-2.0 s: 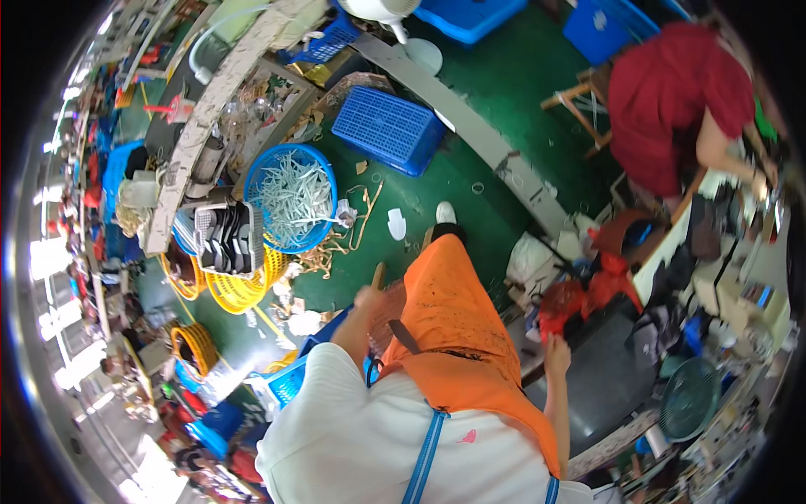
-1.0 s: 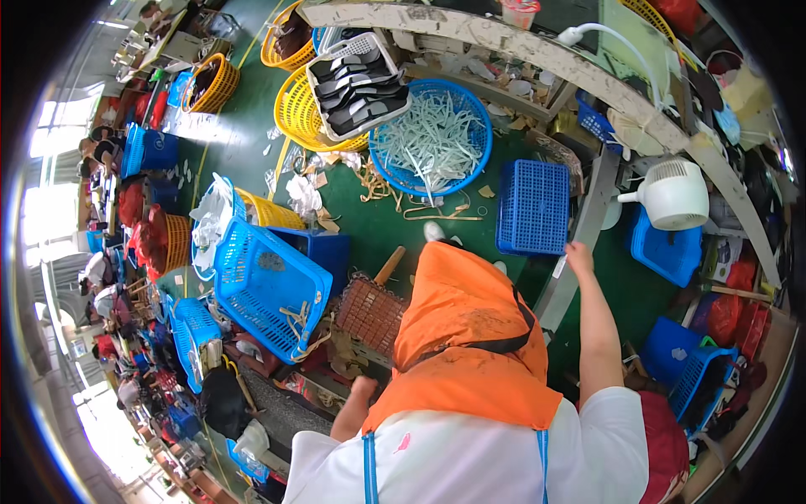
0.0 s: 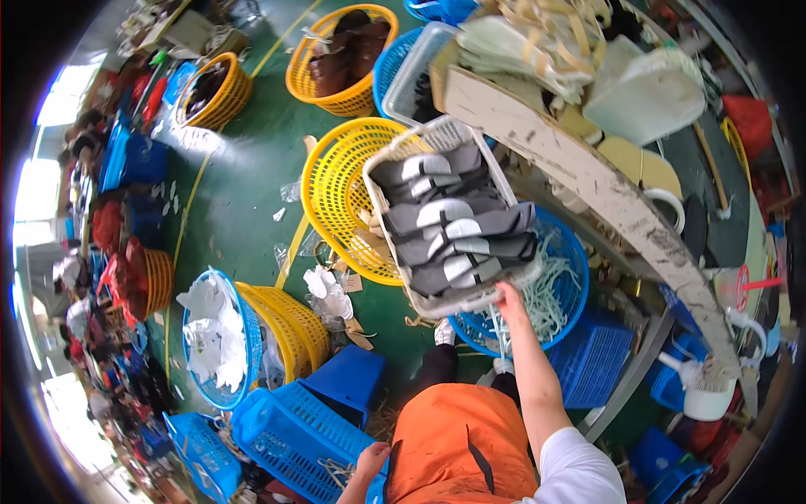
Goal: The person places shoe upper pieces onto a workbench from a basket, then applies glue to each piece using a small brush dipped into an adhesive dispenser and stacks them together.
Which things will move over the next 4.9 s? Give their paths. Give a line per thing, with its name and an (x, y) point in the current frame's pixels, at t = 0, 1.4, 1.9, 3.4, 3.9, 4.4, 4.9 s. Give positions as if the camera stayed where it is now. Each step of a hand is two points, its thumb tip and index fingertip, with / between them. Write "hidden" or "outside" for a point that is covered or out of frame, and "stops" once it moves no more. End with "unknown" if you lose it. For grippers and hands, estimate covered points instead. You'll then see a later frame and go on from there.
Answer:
white rectangular plastic basket: (451, 214) (290, 424) (307, 424) stops
large stack of black and grey shoe uppers: (463, 258) (321, 481) (316, 501) (305, 489) (308, 502) (318, 491) (315, 490)
left hand: (389, 449)/(387, 446) (363, 499)/(364, 482) outside (329, 501)/(332, 482) outside/(340, 499) (333, 494)/(337, 490) (333, 494)/(337, 489)
right hand: (498, 284)/(500, 283) (345, 485)/(345, 482) outside (312, 481)/(290, 461) (330, 502)/outside (322, 469)/(320, 450) (306, 467)/(300, 460)

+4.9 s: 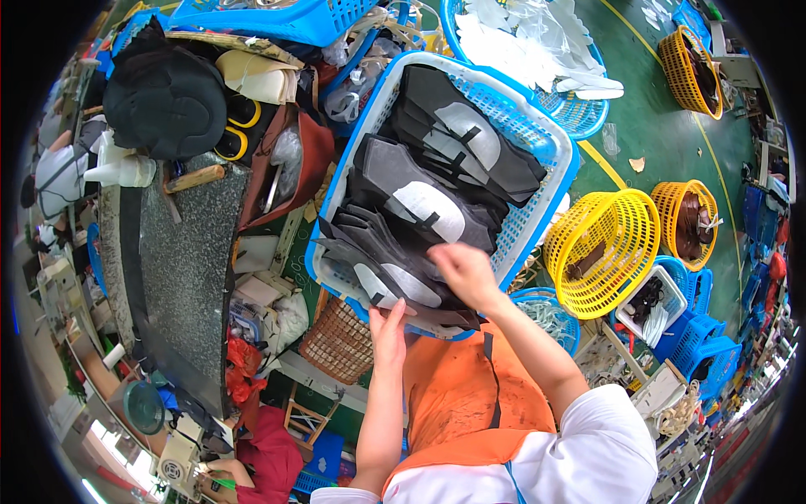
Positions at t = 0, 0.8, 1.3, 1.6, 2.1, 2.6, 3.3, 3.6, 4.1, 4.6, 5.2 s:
large stack of black and grey shoe uppers: (393, 271) (408, 266) (407, 270) (394, 276) (386, 272) (390, 267) (391, 263) (385, 287) (364, 396) (207, 449) (177, 427)
left hand: (403, 304)/(388, 287) (401, 299)/(368, 281) (400, 299)/(365, 284) (400, 303)/(378, 284) (397, 290)/(383, 274) (399, 288)/(382, 271) (399, 282)/(380, 277) (361, 289)/(365, 278) (358, 434)/(343, 394) (240, 465)/(214, 447) (197, 417)/(185, 416)
right hand: (440, 256)/(441, 238) (481, 197)/(461, 172) (476, 152)/(490, 125) (452, 243)/(449, 230) (452, 231)/(453, 212) (431, 233)/(445, 218) (433, 233)/(445, 224) (423, 274)/(425, 274) (423, 406)/(424, 372) (236, 433)/(238, 404) (304, 406)/(310, 399)

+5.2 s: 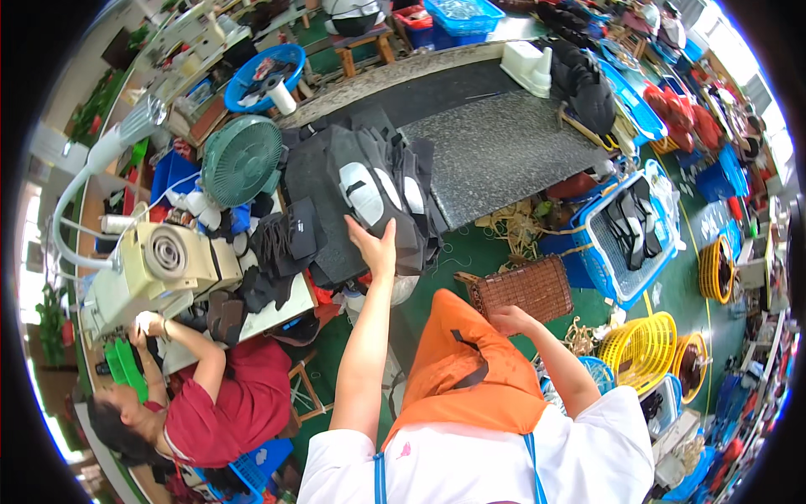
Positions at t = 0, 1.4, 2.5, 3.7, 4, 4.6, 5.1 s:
large stack of black and grey shoe uppers: (375, 195) (385, 183) (387, 185) (383, 189) (385, 182) (393, 182) (393, 182)
small stack of black and grey shoe uppers: hidden hidden hidden hidden hidden (492, 98) (525, 55)
white cone-shaped dispenser cap: (540, 73) (540, 73) (543, 59) (527, 36) stops
left hand: (393, 222)/(349, 213) (396, 203)/(369, 180) (398, 206)/(370, 179) (389, 202)/(345, 189) (388, 183)/(339, 182) (456, 123)/(466, 123) (464, 109)/(472, 105)
right hand: (495, 314)/(493, 316) (603, 154)/(603, 141) (541, 45)/(542, 45) (425, 195)/(416, 204) (398, 184)/(399, 192) (488, 112)/(485, 117) (506, 88)/(503, 94)

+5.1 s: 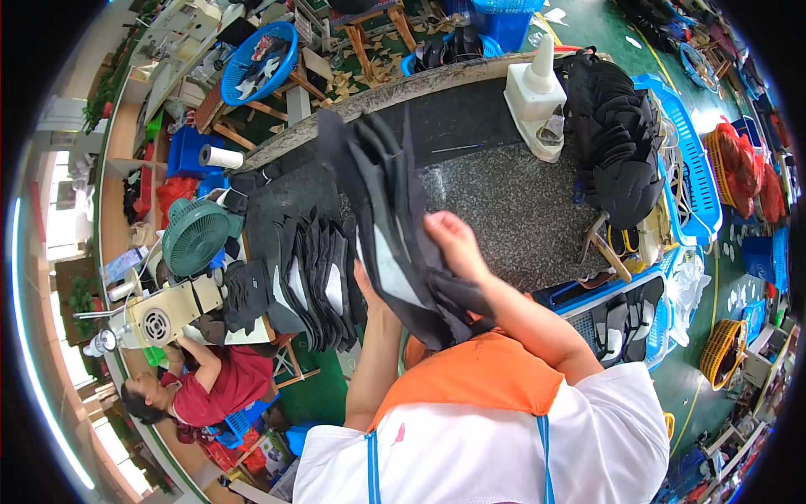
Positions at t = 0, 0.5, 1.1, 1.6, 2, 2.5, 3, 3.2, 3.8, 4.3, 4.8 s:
small stack of black and grey shoe uppers: (397, 246) (407, 213) (494, 205) stops
black shoe upper with grey patch: hidden hidden (482, 211) (480, 205) (482, 219) (483, 224) (475, 218) (476, 217) (477, 217) (484, 84) (484, 84)
small glue brush: (552, 130) (552, 130) (552, 130) (552, 130) (557, 128) (506, 186) (534, 238) (536, 246) (531, 143) (548, 142) (548, 142)
left hand: (352, 256)/(382, 228) (374, 234)/(396, 198) (480, 229)/(465, 222) (466, 167)/(473, 165) (481, 208)/(484, 198) (486, 229)/(491, 226) (484, 233)/(489, 230) (481, 233)/(485, 230) (480, 231)/(477, 211) (508, 127)/(495, 107) (522, 321)/(523, 318)
right hand: (427, 217)/(422, 223) (436, 273)/(433, 227) (508, 237)/(518, 224) (513, 195)/(514, 204) (556, 132)/(558, 122) (516, 184)/(512, 174) (543, 236)/(535, 226) (542, 244)/(533, 235) (534, 143)/(535, 137) (564, 162)/(571, 161) (560, 345)/(559, 338)

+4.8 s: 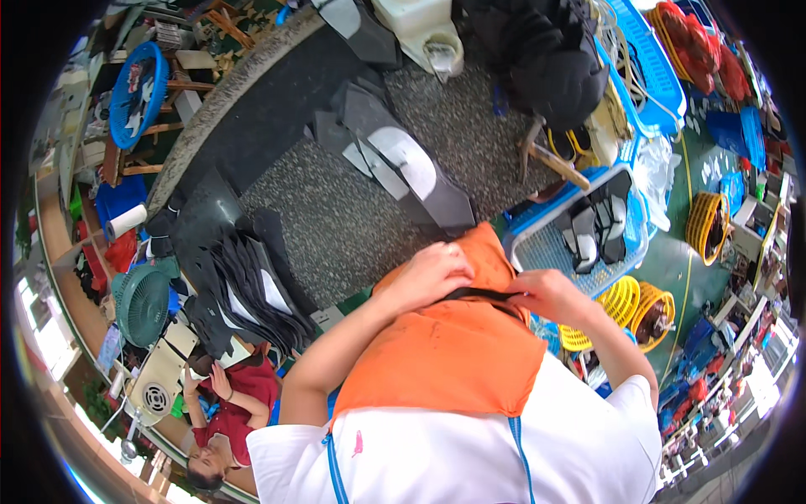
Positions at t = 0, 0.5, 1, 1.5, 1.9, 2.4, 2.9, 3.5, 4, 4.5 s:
black shoe upper with grey patch: (404, 157) (404, 157) (404, 157) (404, 157) (404, 157) (405, 156) (340, 149) (380, 169) (379, 169) (315, 120)
small glue brush: (441, 58) (441, 58) (441, 58) (441, 58) (441, 58) (448, 39) (455, 53) (413, 146) (453, 195) (434, 100)
left hand: (462, 281)/(463, 275) (487, 307)/(486, 298) (493, 299)/(489, 294) (494, 301)/(492, 297) (460, 252)/(456, 236) (428, 181)/(423, 185) (336, 162)/(331, 143) (390, 191)/(393, 182) (388, 194)/(392, 183) (324, 145)/(303, 125)
right hand: (514, 297)/(512, 289) (537, 283)/(538, 278) (531, 280)/(527, 275) (511, 290)/(501, 293) (546, 276)/(545, 277) (442, 41)/(441, 34) (458, 77)/(447, 59) (416, 145)/(409, 140) (447, 193)/(437, 186) (430, 99)/(430, 90)

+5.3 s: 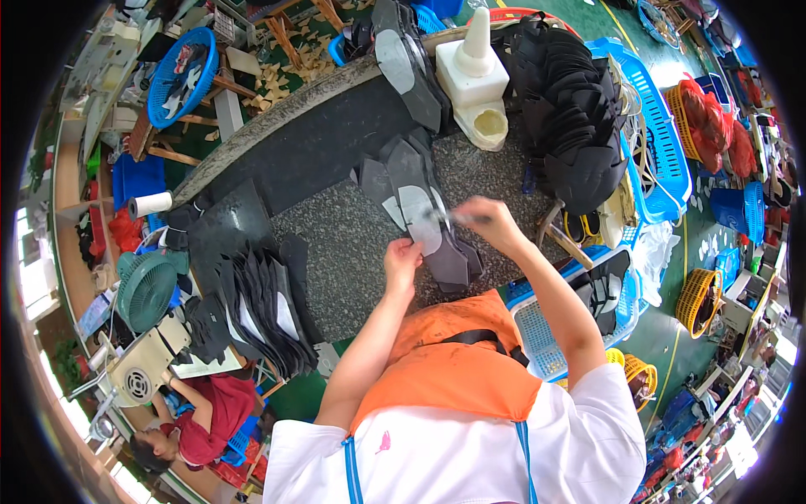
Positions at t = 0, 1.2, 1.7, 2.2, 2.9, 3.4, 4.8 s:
black shoe upper with grey patch: (422, 219) (421, 218) (373, 62) (382, 67) stops
black shoe upper with grey patch: hidden hidden (428, 214) (429, 215) (396, 202) (412, 234) (408, 235)
small glue brush: (456, 218) (468, 204) (497, 205) (509, 134) (496, 118) (508, 138) (395, 174)
left hand: (422, 243)/(415, 241) (412, 242)/(423, 240) (372, 83)/(365, 67) (431, 252)/(423, 241) (383, 206)/(387, 191) (415, 248)/(419, 238) (413, 251)/(414, 246)
right hand: (462, 223)/(456, 212) (469, 204)/(465, 196) (496, 203)/(494, 192) (514, 146)/(515, 131) (497, 120)/(501, 114) (511, 147)/(506, 135) (410, 185)/(400, 176)

